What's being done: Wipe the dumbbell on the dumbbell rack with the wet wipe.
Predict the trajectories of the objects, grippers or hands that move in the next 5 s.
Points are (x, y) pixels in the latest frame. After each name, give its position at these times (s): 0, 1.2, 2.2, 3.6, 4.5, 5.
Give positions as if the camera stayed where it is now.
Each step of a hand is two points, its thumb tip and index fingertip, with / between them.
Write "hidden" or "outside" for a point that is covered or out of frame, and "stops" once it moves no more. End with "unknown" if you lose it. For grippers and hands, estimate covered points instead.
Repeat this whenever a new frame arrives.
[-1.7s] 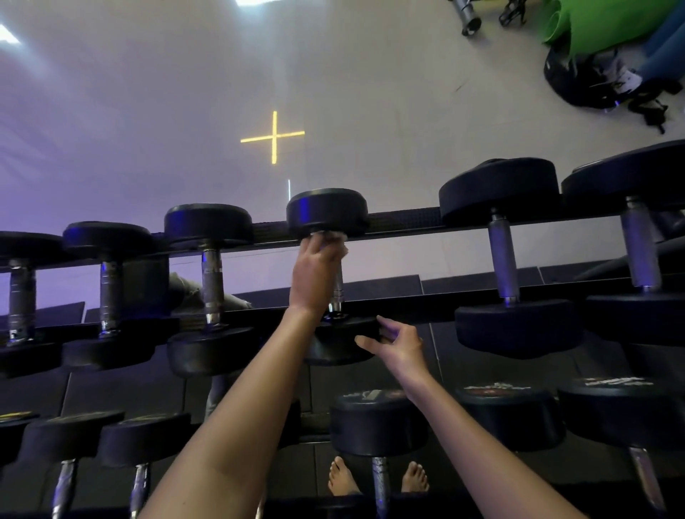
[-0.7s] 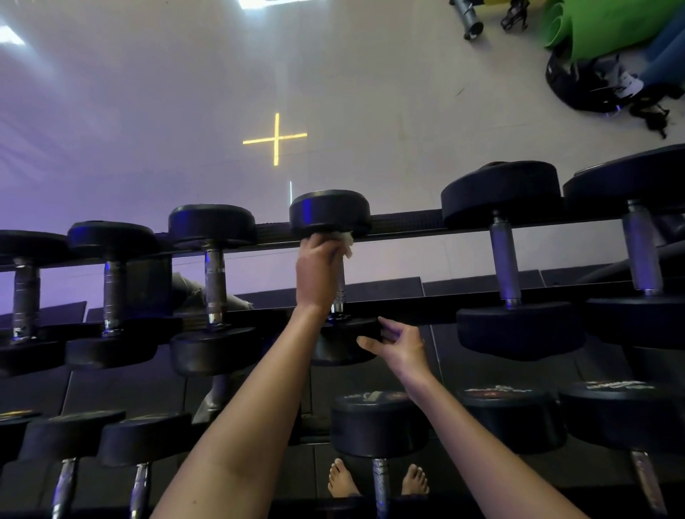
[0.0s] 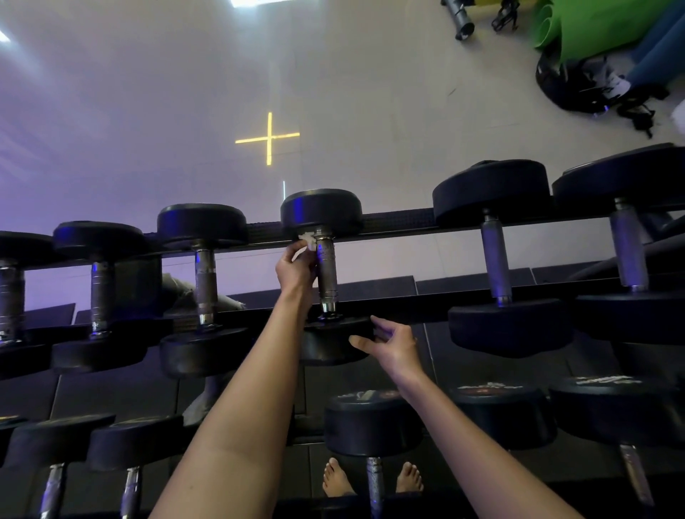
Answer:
white wet wipe: (308, 241) (343, 288) (313, 256) (334, 261) (341, 274) (323, 246)
left hand: (315, 252)/(312, 245) (342, 292)/(343, 291) (316, 262)/(320, 263) (328, 270)/(336, 263) (338, 303)/(337, 305) (324, 258)/(329, 258)

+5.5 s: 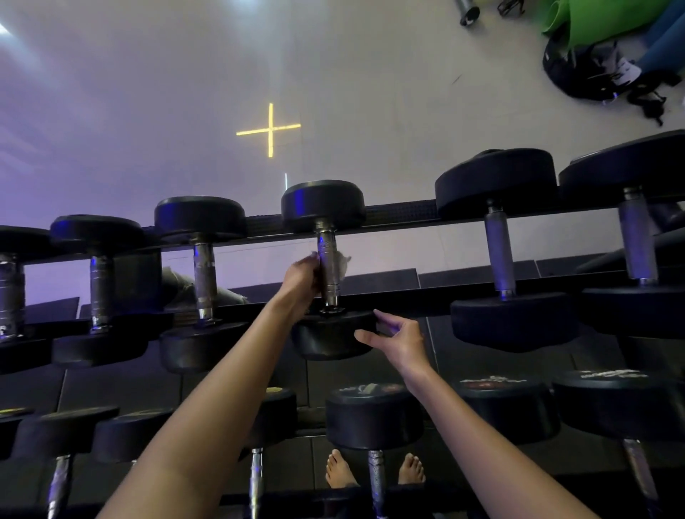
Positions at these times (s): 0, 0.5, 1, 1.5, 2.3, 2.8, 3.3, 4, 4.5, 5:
white wet wipe: (338, 264) (317, 280) (419, 292) (512, 272) (504, 279) (499, 282) (490, 279) (500, 215) (493, 215) (492, 209)
left hand: (317, 260)/(338, 262) (325, 285)/(322, 280) (425, 293)/(421, 283) (514, 273)/(519, 266) (509, 279)/(512, 278) (514, 290)/(504, 296) (495, 283)/(491, 283) (490, 224)/(499, 216) (485, 219)/(495, 213) (496, 247)/(503, 239)
right hand: (355, 335)/(373, 310) (352, 333)/(374, 311) (446, 315)/(443, 317) (567, 284)/(554, 281) (532, 307)/(559, 283) (536, 308)/(559, 282) (540, 306)/(561, 281) (621, 300)/(562, 281) (624, 298)/(565, 279) (601, 296)/(563, 280)

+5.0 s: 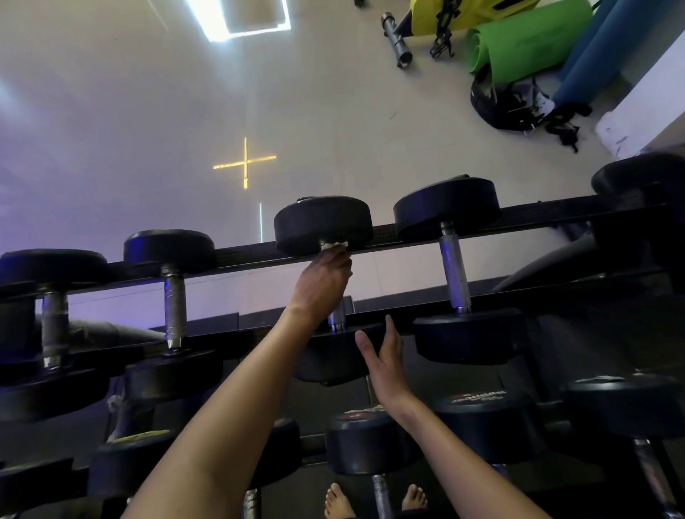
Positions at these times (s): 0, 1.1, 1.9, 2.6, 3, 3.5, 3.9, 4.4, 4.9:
white wet wipe: (334, 246) (328, 296) (346, 303) (331, 283) (323, 295) (321, 287) (345, 275) (347, 277) (328, 253)
left hand: (341, 281)/(345, 273) (330, 291)/(333, 286) (346, 307)/(348, 307) (333, 289)/(329, 283) (325, 290)/(335, 296) (322, 276)/(321, 267) (345, 303)/(341, 307) (348, 312)/(347, 309) (331, 280)/(341, 271)

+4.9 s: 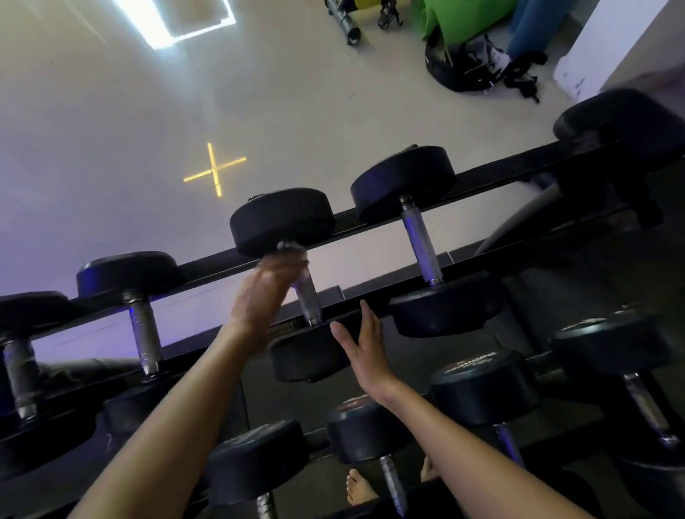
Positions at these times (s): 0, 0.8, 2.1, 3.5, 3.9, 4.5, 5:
white wet wipe: (291, 249) (284, 258) (404, 284) hidden (437, 275) (415, 279) (418, 279)
left hand: (299, 276)/(308, 265) (286, 257)/(297, 260) (409, 275)/(407, 275) (446, 258)/(440, 260) (430, 274)/(434, 277) (413, 281)/(414, 276) (418, 281)/(415, 275)
right hand: (331, 321)/(361, 297) (335, 326)/(361, 295) (443, 304)/(438, 308) (462, 305)/(483, 265) stops

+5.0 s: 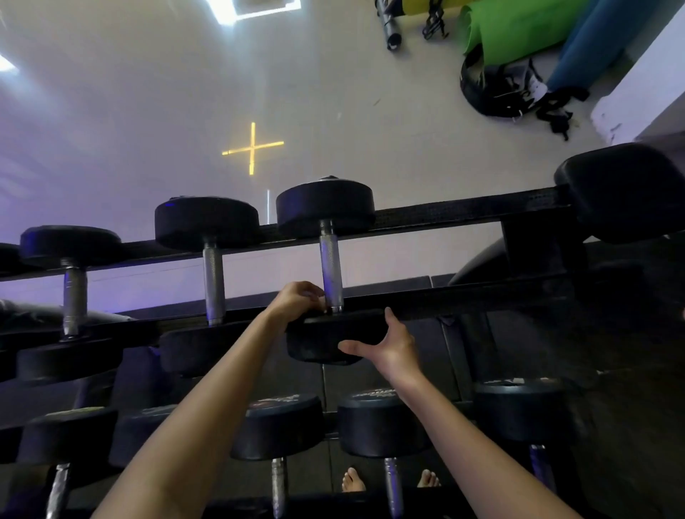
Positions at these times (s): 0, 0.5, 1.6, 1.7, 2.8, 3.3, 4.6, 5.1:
white wet wipe: (323, 303) (321, 301) (317, 237) (314, 245) (331, 291) (321, 271) (345, 271) (341, 247)
left hand: (322, 306)/(323, 299) (320, 308)/(318, 298) (316, 241)/(318, 237) (325, 241)/(326, 234) (333, 291)/(327, 289) (325, 271)/(322, 270) (341, 275)/(345, 276) (341, 259)/(342, 256)

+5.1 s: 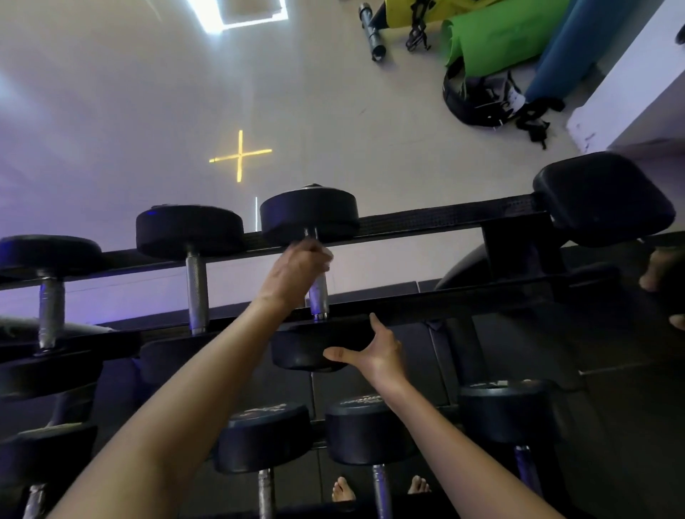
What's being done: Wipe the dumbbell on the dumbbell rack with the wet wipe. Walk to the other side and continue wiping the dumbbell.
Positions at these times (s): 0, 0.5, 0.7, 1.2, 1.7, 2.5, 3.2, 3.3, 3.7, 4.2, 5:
white wet wipe: (325, 254) (315, 283) (308, 269) (303, 255) (310, 261) (321, 271) (114, 487) outside outside hidden hidden
left hand: (325, 266)/(327, 263) (320, 286)/(314, 282) (310, 271)/(306, 267) (306, 259)/(311, 259) (319, 306)/(319, 306) (306, 281)/(325, 264) (104, 470)/(109, 477) outside outside unknown
right hand: (322, 347)/(373, 309) (322, 348)/(373, 308) (323, 347)/(373, 309) (323, 348)/(373, 309) (324, 347)/(373, 310) (325, 346)/(374, 310) (198, 436)/(211, 440) (140, 514)/outside outside unknown

